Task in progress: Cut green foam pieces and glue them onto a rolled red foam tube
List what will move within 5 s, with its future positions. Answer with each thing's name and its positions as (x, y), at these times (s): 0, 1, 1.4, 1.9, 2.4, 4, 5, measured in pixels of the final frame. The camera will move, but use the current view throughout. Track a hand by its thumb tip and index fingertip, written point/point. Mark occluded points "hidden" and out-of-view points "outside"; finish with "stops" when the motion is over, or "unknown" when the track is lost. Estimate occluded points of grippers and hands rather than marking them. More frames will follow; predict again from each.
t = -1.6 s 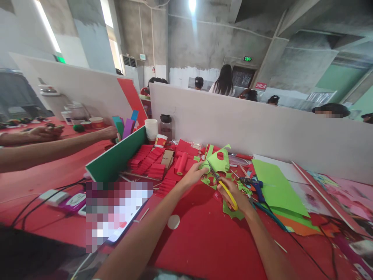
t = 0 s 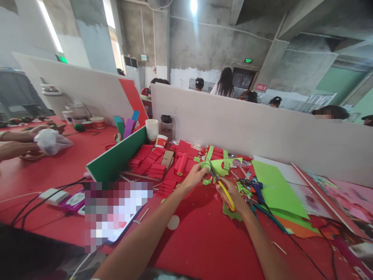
green foam sheet with round holes: (220, 166) (221, 170) (222, 170) (221, 172) (221, 175) (225, 180) (227, 183)
right hand: (214, 186)/(213, 184) (214, 186)/(211, 182) (213, 186)/(211, 182) (215, 186)/(212, 184) (216, 187)/(213, 184) (216, 187)/(217, 196) (219, 189)/(222, 201)

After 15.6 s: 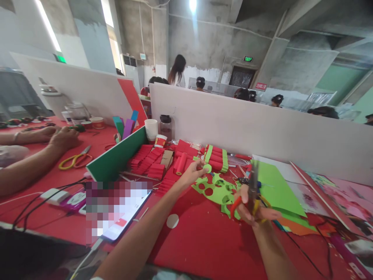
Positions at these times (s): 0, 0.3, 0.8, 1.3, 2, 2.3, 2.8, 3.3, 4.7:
yellow-handled scissors: hidden (233, 179) (232, 179) (227, 181) (224, 187) stops
small green foam circle: (207, 168) (211, 172) (217, 177) (214, 174) (209, 171) stops
left hand: (211, 169)/(206, 169) (214, 174)/(210, 175) (213, 178)/(213, 175) (218, 173)/(213, 176) (213, 171)/(210, 176) (212, 171)/(209, 176) (211, 171)/(208, 175) (210, 168)/(207, 173) (211, 167)/(207, 172)

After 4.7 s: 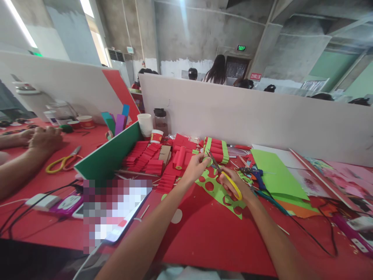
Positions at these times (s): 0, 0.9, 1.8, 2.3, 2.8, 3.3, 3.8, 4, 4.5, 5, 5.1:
yellow-handled scissors: (226, 177) (231, 171) (229, 171) (223, 177) stops
small green foam circle: (208, 161) (213, 164) (216, 166) (207, 158) stops
left hand: (211, 158)/(208, 164) (215, 162)/(213, 166) (222, 166)/(217, 170) (210, 158)/(209, 161) (211, 158)/(208, 162) stops
right hand: (218, 175)/(217, 176) (220, 169)/(220, 168) (219, 170)/(220, 165) (215, 175)/(213, 176) (214, 174)/(213, 175) (214, 174)/(215, 178) (214, 175)/(213, 175) stops

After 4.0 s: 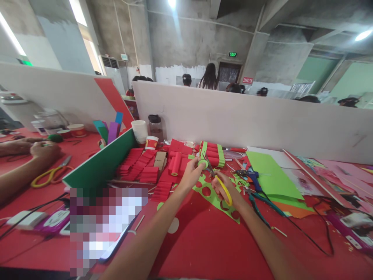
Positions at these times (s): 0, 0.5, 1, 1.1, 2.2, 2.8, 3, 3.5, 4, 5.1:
yellow-handled scissors: (220, 180) (221, 181) (221, 181) (221, 181) (233, 172) (225, 174) (224, 176) (222, 182) stops
small green foam circle: (203, 164) (203, 164) (202, 165) (202, 165) (215, 169) (212, 170) (210, 168) (206, 166) stops
left hand: (207, 164)/(204, 166) (207, 163)/(202, 168) (206, 164)/(203, 168) (207, 164)/(203, 168) (213, 171)/(210, 173) (217, 169)/(211, 174) (213, 167)/(209, 171) (208, 164)/(202, 168) stops
right hand: (210, 181)/(209, 178) (211, 180)/(210, 180) (210, 182)/(210, 180) (210, 182)/(210, 179) (220, 171)/(224, 167) (213, 177)/(216, 171) (212, 177)/(214, 173) (211, 181)/(211, 179) stops

